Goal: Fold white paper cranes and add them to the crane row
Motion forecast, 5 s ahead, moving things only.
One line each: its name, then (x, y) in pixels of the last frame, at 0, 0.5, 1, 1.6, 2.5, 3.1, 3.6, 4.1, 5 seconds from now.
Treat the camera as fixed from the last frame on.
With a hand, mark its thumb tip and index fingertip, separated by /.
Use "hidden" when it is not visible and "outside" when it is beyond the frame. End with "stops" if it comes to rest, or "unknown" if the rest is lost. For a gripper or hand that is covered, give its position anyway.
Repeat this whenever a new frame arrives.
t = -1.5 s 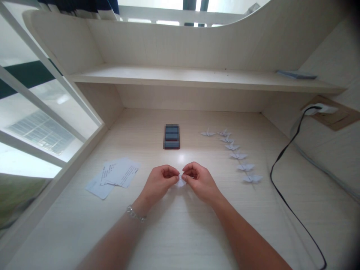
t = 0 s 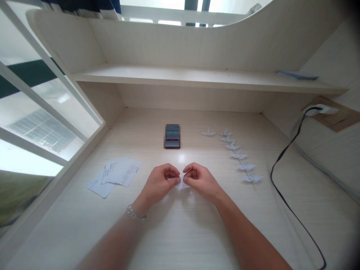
right hand: (188, 181)/(184, 174) (186, 177)/(184, 172) (187, 178)/(186, 172) (190, 177)/(187, 169) (186, 175)/(181, 166) (184, 173)/(183, 173) (185, 176)/(182, 175) (184, 175)/(182, 175) (185, 174)/(186, 172)

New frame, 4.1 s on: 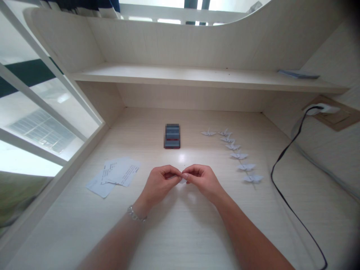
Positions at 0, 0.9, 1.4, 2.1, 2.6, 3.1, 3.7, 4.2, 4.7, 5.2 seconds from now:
white folded origami paper: (183, 180) (181, 179) (182, 178) (182, 180) (182, 179) (184, 181) (182, 179) (180, 171) stops
left hand: (183, 177)/(183, 176) (181, 175)/(178, 172) (181, 175)/(177, 172) (180, 178)/(181, 175) (181, 177)/(181, 174) (180, 178)/(179, 175) (180, 179)/(181, 176) (184, 176)/(183, 176) (184, 173)/(183, 171) (180, 173)/(181, 166)
right hand: (184, 176)/(182, 175) (185, 175)/(185, 172) (185, 174)/(185, 172) (185, 178)/(185, 175) (187, 178)/(185, 176) (192, 179)/(187, 175) (185, 181)/(183, 178) (185, 173)/(183, 169) (184, 171)/(184, 175) (186, 172)/(183, 167)

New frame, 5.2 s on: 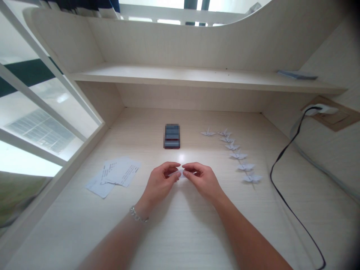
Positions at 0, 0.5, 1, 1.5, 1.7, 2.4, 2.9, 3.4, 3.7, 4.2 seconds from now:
left hand: (180, 173)/(181, 166) (180, 173)/(181, 169) (180, 174)/(181, 171) (181, 175)/(182, 174) (182, 176)/(183, 174) (182, 175)/(181, 174) (182, 177)/(182, 176) (181, 178)/(183, 177) (181, 177)/(184, 176) (180, 174)/(182, 172)

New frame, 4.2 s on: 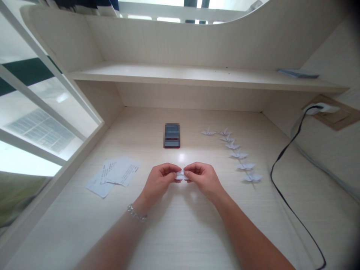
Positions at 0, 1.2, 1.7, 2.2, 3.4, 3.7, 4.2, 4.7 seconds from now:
right hand: (185, 172)/(184, 171) (183, 174)/(182, 172) (184, 176)/(182, 174) (185, 175)/(183, 173) (189, 178)/(185, 174) stops

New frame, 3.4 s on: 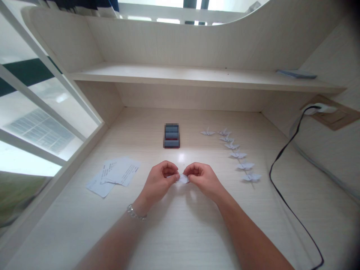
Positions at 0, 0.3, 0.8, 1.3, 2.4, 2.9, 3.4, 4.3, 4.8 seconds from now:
white folded origami paper: (183, 178) (181, 178) (183, 178) (182, 180) (181, 173) (182, 180) (183, 171) (182, 176) (183, 179)
left hand: (180, 176)/(177, 171) (179, 177)/(179, 173) (180, 176)/(180, 173) (180, 178)/(180, 175) (178, 174)/(178, 169) (180, 176)/(185, 173) (183, 175)/(186, 174) (183, 176)/(183, 175) (180, 176)/(182, 176)
right hand: (189, 178)/(185, 174) (186, 177)/(185, 176) (189, 177)/(188, 174) (187, 179)/(186, 177) (186, 169)/(187, 164) (187, 172)/(186, 164) (183, 172)/(184, 169) (183, 176)/(182, 174) (183, 176)/(182, 175)

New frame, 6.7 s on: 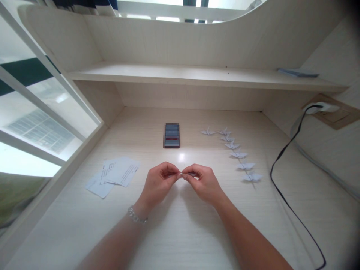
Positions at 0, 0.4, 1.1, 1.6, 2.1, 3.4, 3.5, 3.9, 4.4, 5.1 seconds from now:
white folded origami paper: (185, 175) (183, 177) (182, 181) (181, 180) (181, 180) (181, 167) stops
right hand: (184, 176)/(181, 175) (185, 174)/(180, 175) (188, 180)/(182, 183) (186, 178)/(182, 181) (188, 177)/(186, 182) (186, 168)/(184, 167) (186, 168)/(184, 167) (186, 168)/(184, 167) (186, 168)/(183, 168) (186, 171)/(183, 171)

